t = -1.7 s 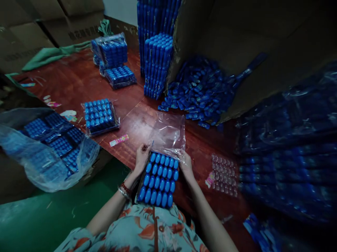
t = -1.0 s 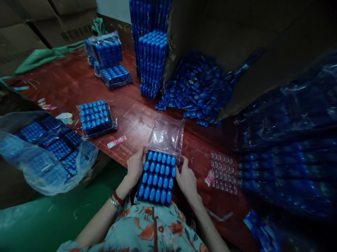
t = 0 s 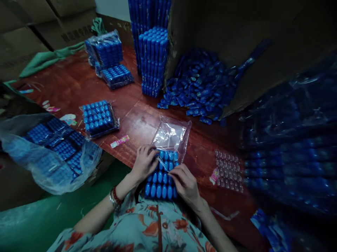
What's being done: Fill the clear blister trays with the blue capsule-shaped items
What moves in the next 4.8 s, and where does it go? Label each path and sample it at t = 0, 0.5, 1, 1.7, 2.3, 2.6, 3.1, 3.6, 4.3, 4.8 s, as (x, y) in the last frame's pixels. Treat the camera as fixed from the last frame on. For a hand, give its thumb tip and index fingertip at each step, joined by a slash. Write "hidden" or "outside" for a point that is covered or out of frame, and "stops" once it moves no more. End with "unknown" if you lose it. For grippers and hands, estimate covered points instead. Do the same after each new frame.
pack of blue capsules in a tray: (162, 175) (162, 175) (163, 174) (156, 194) (160, 179) (164, 171) (161, 168) (160, 170) (159, 172) (156, 172)
clear plastic bag: (171, 142) (161, 155) (163, 175) (158, 206) (162, 189) (165, 181) (162, 177) (160, 177) (158, 176) (156, 176)
left hand: (155, 158)/(157, 151) (142, 192)/(149, 190) unknown
right hand: (173, 173)/(169, 175) (184, 192)/(176, 192) (189, 208)/(191, 217) outside (194, 177)/(183, 169) (176, 158)/(180, 161) (170, 157)/(177, 159) (184, 159)/(184, 164) (169, 189)/(172, 190) (165, 175)/(169, 174)

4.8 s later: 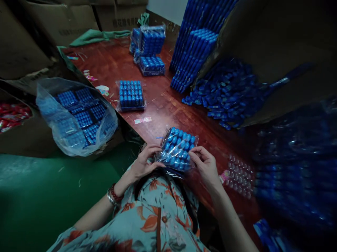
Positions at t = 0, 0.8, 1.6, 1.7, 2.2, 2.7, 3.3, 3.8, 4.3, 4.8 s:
pack of blue capsules in a tray: (177, 150) (178, 150) (179, 151) (179, 150) (178, 152) (179, 153) (179, 152) (175, 152) (179, 148) (186, 143)
clear plastic bag: (177, 153) (176, 152) (178, 154) (177, 154) (176, 159) (176, 160) (176, 160) (173, 157) (177, 153) (188, 141)
left hand: (164, 163)/(161, 150) (155, 147)/(153, 150) (157, 153)/(156, 145) (156, 153)/(154, 145) (132, 187)/(143, 152) (156, 178)/(151, 184) (152, 166)/(147, 177) (152, 177)/(153, 168) (152, 173)/(160, 165) (173, 124)/(175, 119)
right hand: (189, 152)/(190, 154) (179, 164)/(187, 172) (199, 170)/(195, 169) (198, 169)/(197, 173) (194, 212)/(195, 186) (187, 196)/(185, 208) (178, 209)/(182, 209) (172, 197)/(170, 185) (184, 189)/(177, 170) (221, 148)/(210, 128)

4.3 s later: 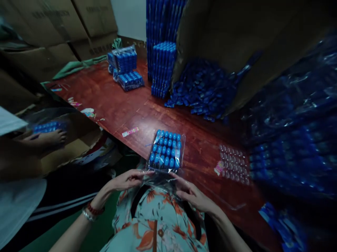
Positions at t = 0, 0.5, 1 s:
pack of blue capsules in a tray: (166, 150) (168, 145) (167, 136)
clear plastic bag: (166, 156) (169, 142) (167, 136)
left hand: (144, 182)/(151, 172) (149, 130)/(152, 125) (154, 141)/(157, 141)
right hand: (178, 191)/(170, 173) (196, 141)/(186, 126) (194, 137)/(186, 122)

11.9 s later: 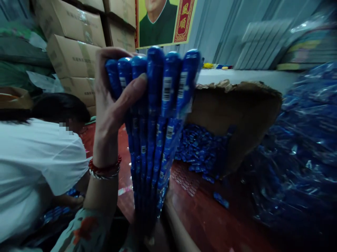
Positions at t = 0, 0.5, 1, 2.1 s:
tall stack of filled blue capsule trays: (150, 133) (140, 116) (136, 118) (152, 109)
left hand: (132, 80)/(129, 54) (133, 78)/(125, 65) (132, 82)/(125, 69) unknown

